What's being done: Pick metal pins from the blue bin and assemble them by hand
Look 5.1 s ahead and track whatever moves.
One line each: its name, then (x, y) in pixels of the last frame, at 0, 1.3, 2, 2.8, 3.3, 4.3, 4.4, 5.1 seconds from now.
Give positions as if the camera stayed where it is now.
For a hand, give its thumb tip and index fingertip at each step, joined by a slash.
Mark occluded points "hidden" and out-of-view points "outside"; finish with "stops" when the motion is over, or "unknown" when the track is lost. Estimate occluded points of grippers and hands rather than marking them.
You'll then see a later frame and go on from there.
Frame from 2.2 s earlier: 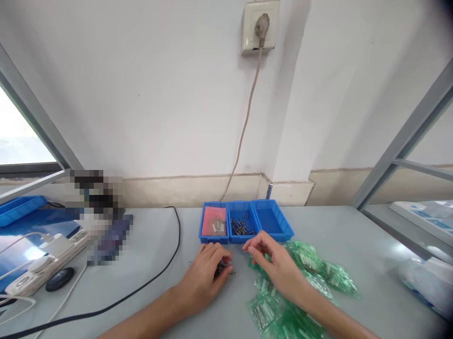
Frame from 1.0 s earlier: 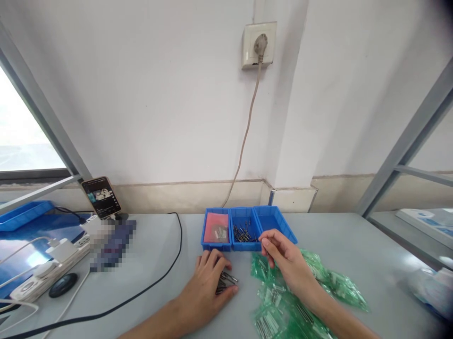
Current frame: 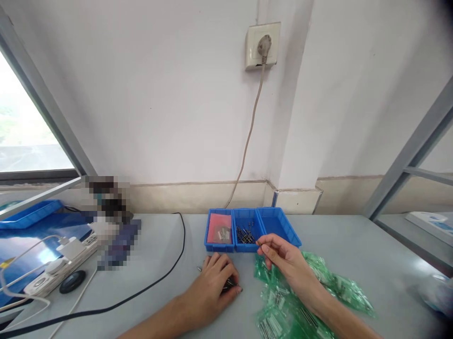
metal pin: (260, 244) (258, 242) (259, 241) (258, 243) (253, 250) (261, 242) (259, 245) (255, 247)
right hand: (262, 243)/(258, 245) (261, 243)/(259, 248) (262, 245)/(258, 248) (261, 246)/(258, 247) (257, 253)/(258, 255) (263, 245)/(262, 248) stops

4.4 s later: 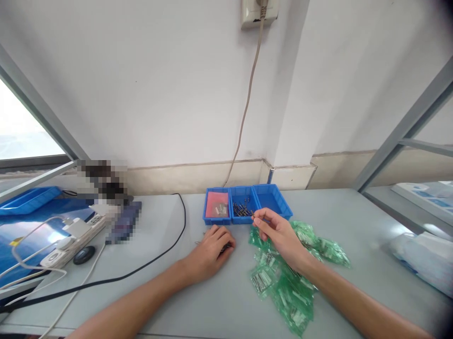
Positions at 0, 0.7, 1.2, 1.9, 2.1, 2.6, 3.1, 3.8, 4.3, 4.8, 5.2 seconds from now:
metal pin: hidden hidden hidden hidden hidden (234, 244) (236, 246) (235, 245) (239, 235) (246, 224) (248, 222)
left hand: (232, 246)/(234, 250) (231, 246)/(236, 250) (232, 249)/(230, 241) (230, 246)/(233, 247) (230, 243)/(232, 245) (230, 243)/(231, 243) (231, 245)/(234, 247) (231, 245)/(232, 247) (232, 245)/(232, 248) stops
right hand: (254, 217)/(255, 220) (256, 217)/(255, 220) (254, 219)/(251, 221) (242, 250)/(238, 255) (242, 248)/(236, 252) (241, 250)/(237, 252) (240, 247)/(240, 248) (238, 247)/(241, 249) (244, 235)/(242, 242) (250, 225)/(247, 227) (252, 224)/(249, 225)

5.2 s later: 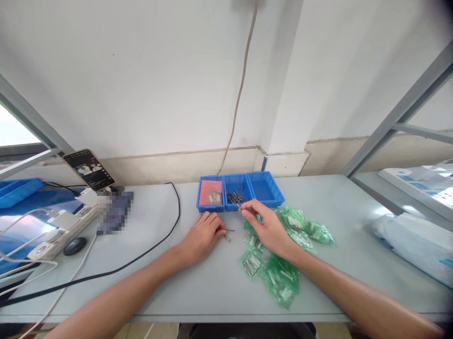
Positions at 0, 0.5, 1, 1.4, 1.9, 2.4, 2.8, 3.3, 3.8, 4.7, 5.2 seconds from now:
metal pin: (241, 209) (242, 208) (242, 206) (242, 204) (242, 202) (243, 203) (246, 206) (246, 201) (243, 208) stops
metal pin: (229, 231) (229, 228) (228, 226) (225, 224) (223, 222) (221, 220) (221, 219) (222, 220) (224, 219) (222, 223) (224, 223)
left hand: (224, 230)/(221, 234) (223, 228)/(222, 232) (221, 225)/(223, 227) (220, 224)/(220, 227) (218, 223)/(219, 227) (217, 223)/(218, 226) (216, 224)/(216, 228) (216, 223)/(217, 226) (218, 222)/(224, 220) (218, 222)/(220, 225) (220, 223)/(222, 225)

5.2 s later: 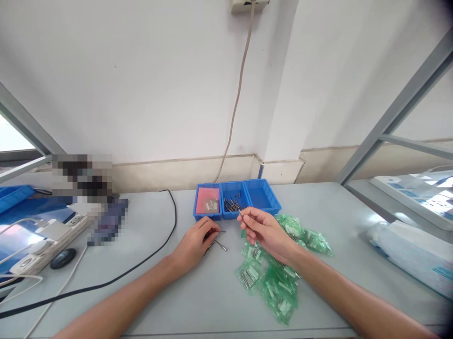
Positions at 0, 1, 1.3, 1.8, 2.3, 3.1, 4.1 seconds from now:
metal pin: (221, 232) (226, 231) (227, 232) (229, 232) (234, 219) (240, 208) (243, 208)
left hand: (217, 232)/(219, 234) (218, 235)/(220, 239) stops
right hand: (243, 215)/(240, 220) (234, 233)/(230, 235) (234, 232)/(230, 234) (236, 230)/(235, 236) (240, 220)/(240, 228) (245, 208)/(245, 218) (243, 211)/(247, 218)

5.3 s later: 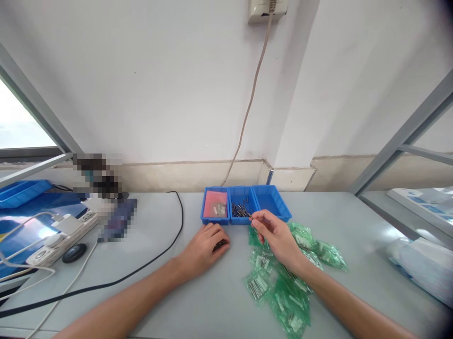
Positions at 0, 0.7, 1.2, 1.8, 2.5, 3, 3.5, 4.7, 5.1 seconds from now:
right hand: (252, 218)/(251, 220) (257, 217)/(255, 221) (251, 222)/(253, 223) (259, 215)/(259, 216) (254, 222)/(251, 223) (242, 244)/(239, 246) (240, 253)/(236, 254) (241, 244)/(238, 244) (241, 248)/(239, 242)

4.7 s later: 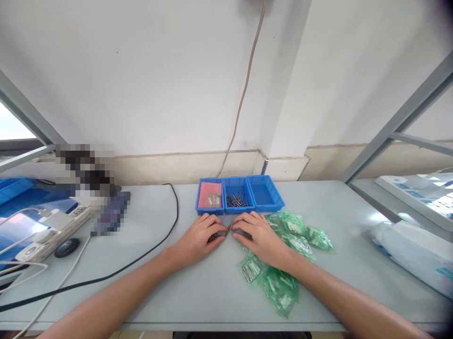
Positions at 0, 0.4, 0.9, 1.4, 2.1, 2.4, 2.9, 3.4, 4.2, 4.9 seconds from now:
metal pin: hidden hidden hidden (230, 230) (232, 230) (232, 231) (237, 219) (240, 213) stops
metal pin: hidden hidden hidden hidden hidden hidden (235, 234) (236, 233) (235, 234) (229, 225)
left hand: (223, 236)/(228, 232) (223, 238)/(230, 235) (223, 238)/(231, 236) (224, 238)/(231, 238) (224, 238)/(228, 237) (224, 237)/(228, 234) (225, 239)/(233, 233) (225, 242)/(235, 236) (221, 237)/(237, 237) (220, 232)/(231, 228)
right hand: (235, 232)/(232, 233) (235, 236)/(233, 231) (235, 235)/(234, 232) (237, 232)/(234, 232) (239, 229)/(240, 234) (239, 229)/(240, 233) (244, 220)/(239, 221) (246, 216)/(239, 216) stops

